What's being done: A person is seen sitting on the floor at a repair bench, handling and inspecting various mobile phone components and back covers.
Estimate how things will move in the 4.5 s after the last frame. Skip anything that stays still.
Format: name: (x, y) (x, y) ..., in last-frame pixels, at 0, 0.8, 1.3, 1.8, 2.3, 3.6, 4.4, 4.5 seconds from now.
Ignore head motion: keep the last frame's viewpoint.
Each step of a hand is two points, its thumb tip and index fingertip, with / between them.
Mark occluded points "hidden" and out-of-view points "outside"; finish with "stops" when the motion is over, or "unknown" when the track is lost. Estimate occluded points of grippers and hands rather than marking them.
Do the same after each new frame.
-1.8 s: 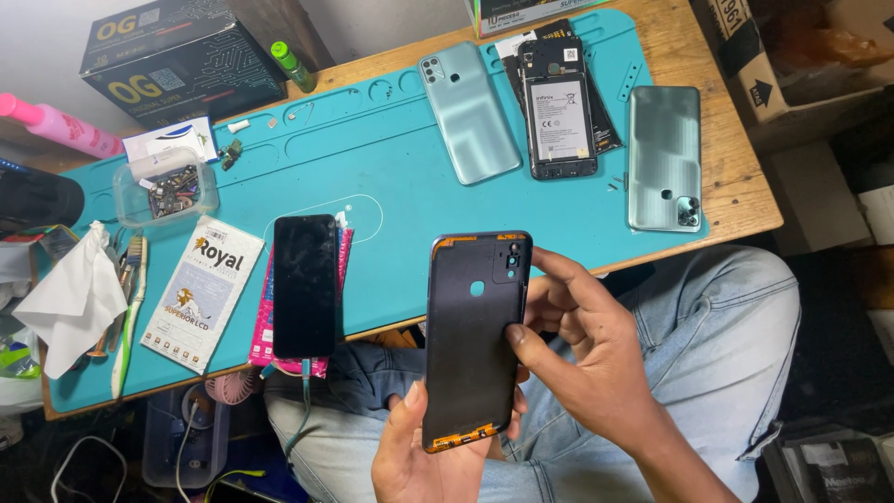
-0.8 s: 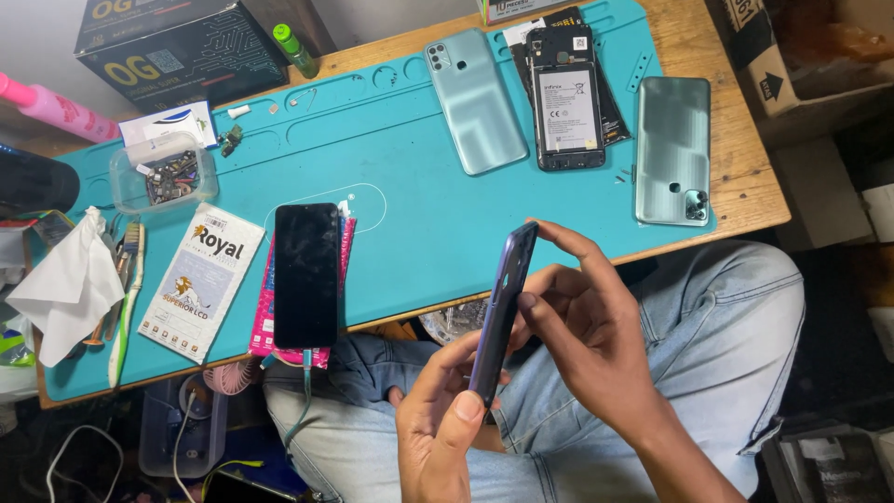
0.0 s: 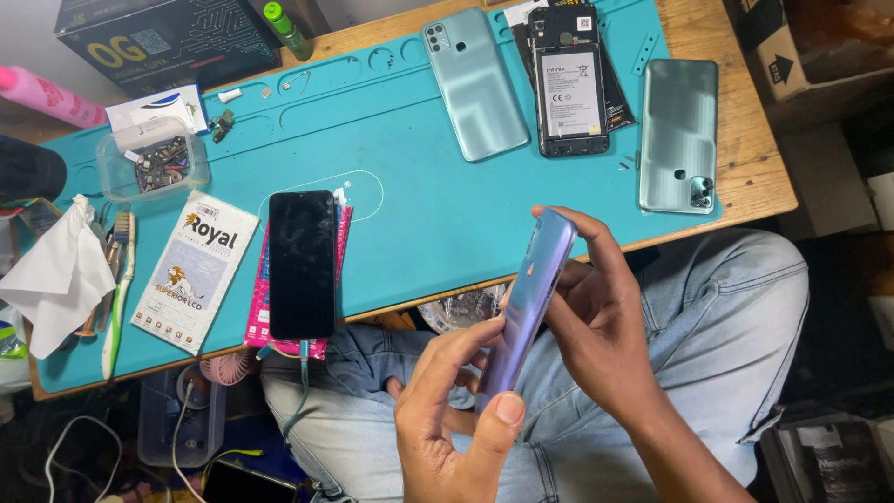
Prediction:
purple phone back cover with black inside: (527, 307) (543, 307) (541, 306) (528, 279) (461, 312) (450, 241) (471, 239) (466, 242)
left hand: (513, 395)/(505, 326) (535, 383)/(516, 317) (530, 384)/(514, 315) (503, 368)/(513, 313) (488, 303)/(444, 270) (488, 230)/(442, 217) (419, 263)/(467, 235) (418, 263)/(463, 238)
right hand: (522, 278)/(535, 215) (541, 281)/(552, 214) (547, 283)/(554, 212) (523, 296)/(548, 209) (487, 320)/(505, 241) (488, 273)/(490, 184) (502, 223)/(502, 144) (497, 229)/(496, 150)

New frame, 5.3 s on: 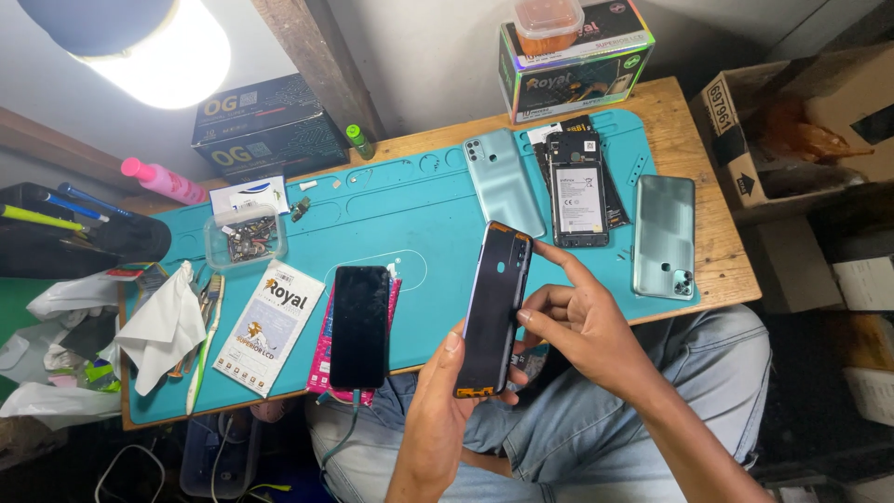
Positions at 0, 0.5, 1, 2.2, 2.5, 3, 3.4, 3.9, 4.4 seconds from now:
purple phone back cover with black inside: (493, 310) (504, 325) (488, 331) (488, 341) (487, 323) (483, 312) (482, 327) stops
long thin volume button strip: hidden hidden hidden (485, 317) (473, 317) (475, 337) (478, 338) (487, 349) (491, 356)
left hand: (456, 334)/(505, 310) (472, 357)/(510, 322) (474, 360)/(437, 315) (460, 316)/(464, 315) (447, 325)/(450, 328) (451, 347)/(451, 347) (453, 350)/(454, 349) (471, 356)/(476, 350) (473, 362)/(480, 356)
right hand: (521, 312)/(527, 240) (538, 312)/(531, 278) (515, 335)/(516, 301) (513, 344)/(508, 299) (511, 321)/(507, 284) (506, 315)/(505, 279) (491, 346)/(494, 307) (497, 347)/(499, 341) (503, 360)/(499, 355)

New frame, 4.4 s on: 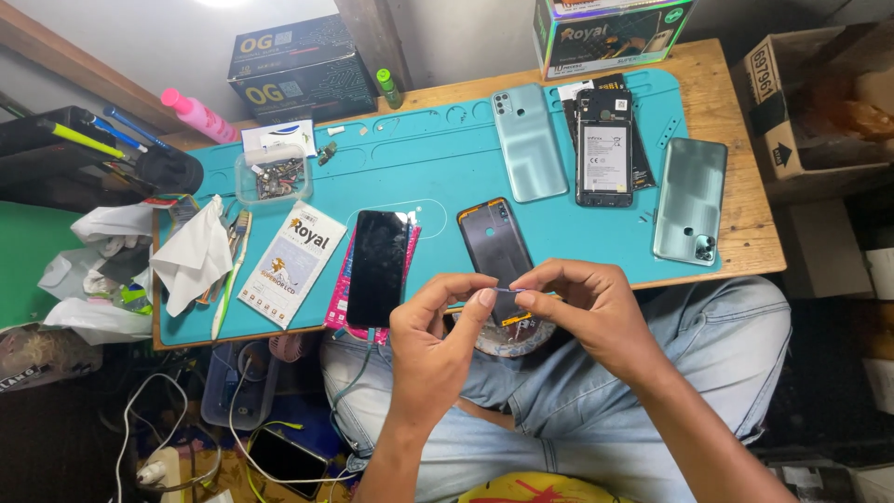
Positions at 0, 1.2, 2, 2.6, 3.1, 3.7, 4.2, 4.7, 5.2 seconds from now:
purple phone back cover with black inside: (499, 263) (499, 263) (499, 263) (499, 263) (499, 263) (504, 289) (515, 305) (531, 322) (537, 327)
long thin volume button strip: (507, 291) (505, 295) (503, 285) (500, 284) (482, 279) (507, 269) (505, 275) (506, 293) (517, 299)
left hand: (489, 291)/(497, 287) (489, 292)/(495, 291) (482, 286)/(493, 285) (485, 291)/(487, 282) (461, 286)/(464, 280) (491, 270)/(488, 263) (488, 275)/(487, 271) (490, 292)/(501, 278) (505, 285)/(517, 280)
right hand: (518, 297)/(514, 294) (524, 295)/(515, 296) (524, 288)/(517, 290) (520, 288)/(515, 279) (535, 273)/(541, 240) (542, 278)/(529, 269) (539, 295)/(525, 284) (547, 299)/(528, 296) (552, 299)/(530, 301)

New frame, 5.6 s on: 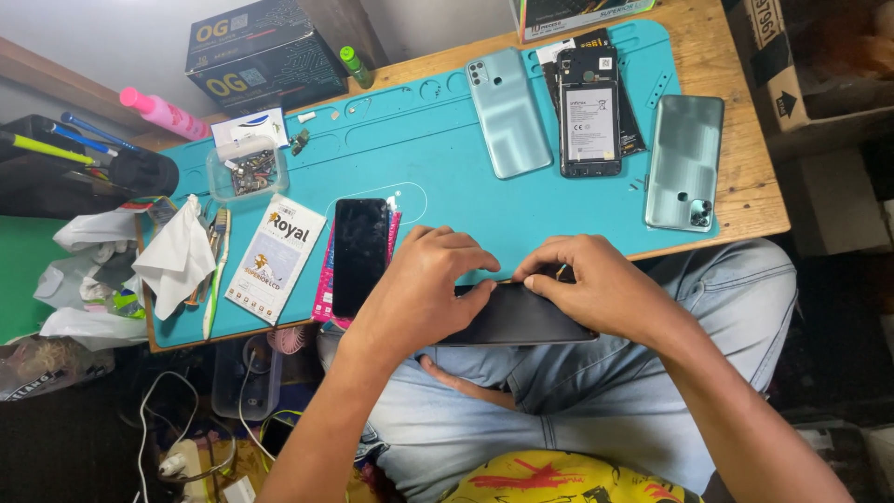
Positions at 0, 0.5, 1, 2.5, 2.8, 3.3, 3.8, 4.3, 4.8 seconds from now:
purple phone back cover with black inside: (510, 313) (521, 291) (496, 284) (480, 291) (478, 287) (488, 291) (519, 311) (593, 288) (702, 260)
long thin volume button strip: (503, 282) hidden hidden hidden (500, 262) (507, 263) (507, 270) (474, 209) (475, 209)
left hand: (489, 285)/(497, 272) (461, 234)/(445, 206) (486, 276)/(476, 243) (491, 281)/(441, 216) (488, 273)/(429, 204) (500, 274)/(499, 250) (491, 272)/(488, 267) (459, 207)/(464, 206) (626, 215)/(609, 196)
right hand: (534, 278)/(512, 283) (550, 274)/(532, 269) (525, 291)/(522, 235) (508, 291)/(509, 247) (512, 285)/(507, 256) (511, 279)/(512, 254) (529, 282)/(519, 247) (597, 273)/(586, 239) (692, 263)/(682, 245)

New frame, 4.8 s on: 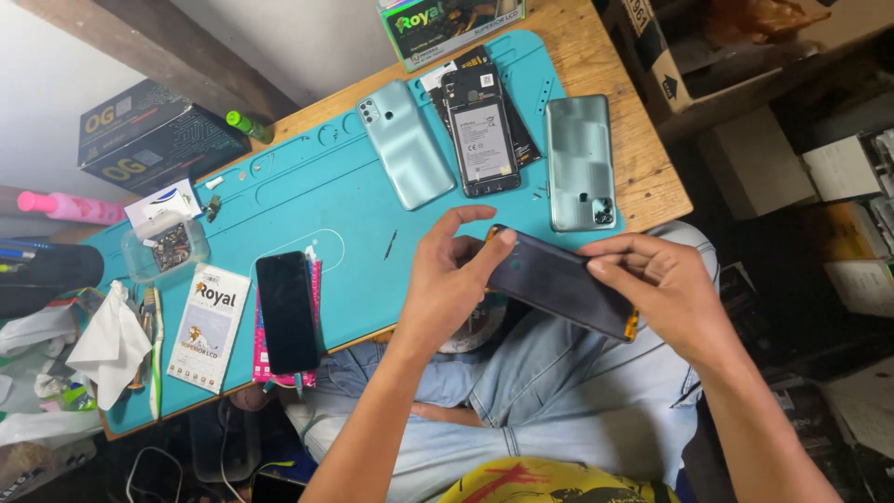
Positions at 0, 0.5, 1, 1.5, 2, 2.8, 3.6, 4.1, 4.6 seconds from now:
purple phone back cover with black inside: (562, 282) (688, 250) (679, 249) (649, 249) (664, 252) (553, 267) (450, 331) (454, 337) (463, 340)
tiny power button piece: (538, 194) hidden hidden hidden (523, 181) (427, 247) (400, 308) (397, 317) (410, 321)
left hand: (508, 238)/(498, 217) (540, 191)/(543, 172) (532, 194)/(534, 193) (525, 192)/(527, 185) (526, 184)/(526, 195) (423, 244)/(432, 246) (393, 313)/(400, 307) (393, 317)/(391, 309) (402, 321)/(414, 319)
right hand: (593, 267)/(584, 249) (734, 240)/(736, 217) (726, 237)/(726, 216) (698, 237)/(698, 215) (715, 244)/(714, 218) (590, 249)/(583, 229) (472, 301)/(457, 273) (473, 305)/(459, 272) (481, 304)/(466, 273)

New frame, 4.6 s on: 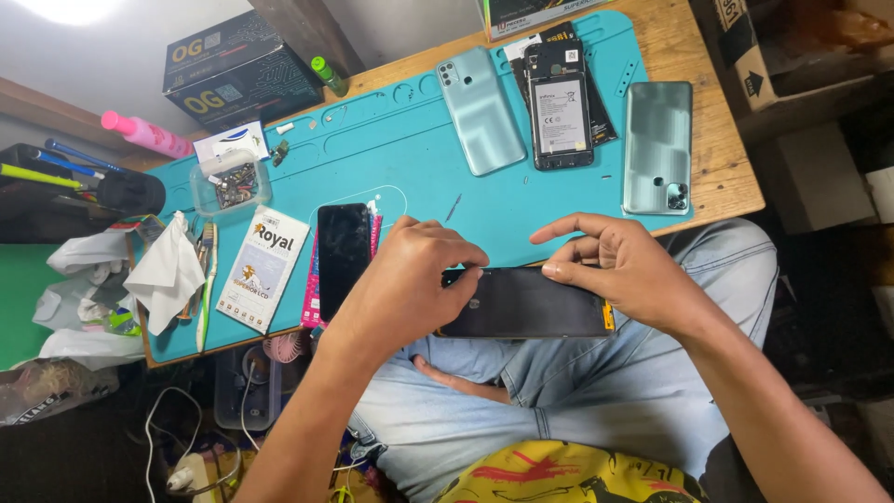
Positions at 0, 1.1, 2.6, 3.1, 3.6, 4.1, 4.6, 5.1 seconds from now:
purple phone back cover with black inside: (525, 302) (611, 305) (685, 273) (668, 274) (646, 258) (632, 256) (675, 248) (636, 250)
tiny power button piece: (486, 271) hidden hidden hidden hidden (498, 220) hidden hidden
left hand: (477, 271)/(487, 270) (531, 206)/(541, 204) (548, 244)/(546, 255) (586, 314)/(596, 318) (555, 291)/(562, 293) (497, 227)/(497, 211) (533, 189)/(532, 179) (499, 189)/(503, 190)
right hand: (549, 268)/(535, 238) (634, 274)/(618, 248) (723, 253)/(714, 221) (702, 254)/(693, 222) (683, 238)/(674, 211) (667, 233)/(659, 208) (715, 228)/(711, 205) (676, 227)/(668, 200)

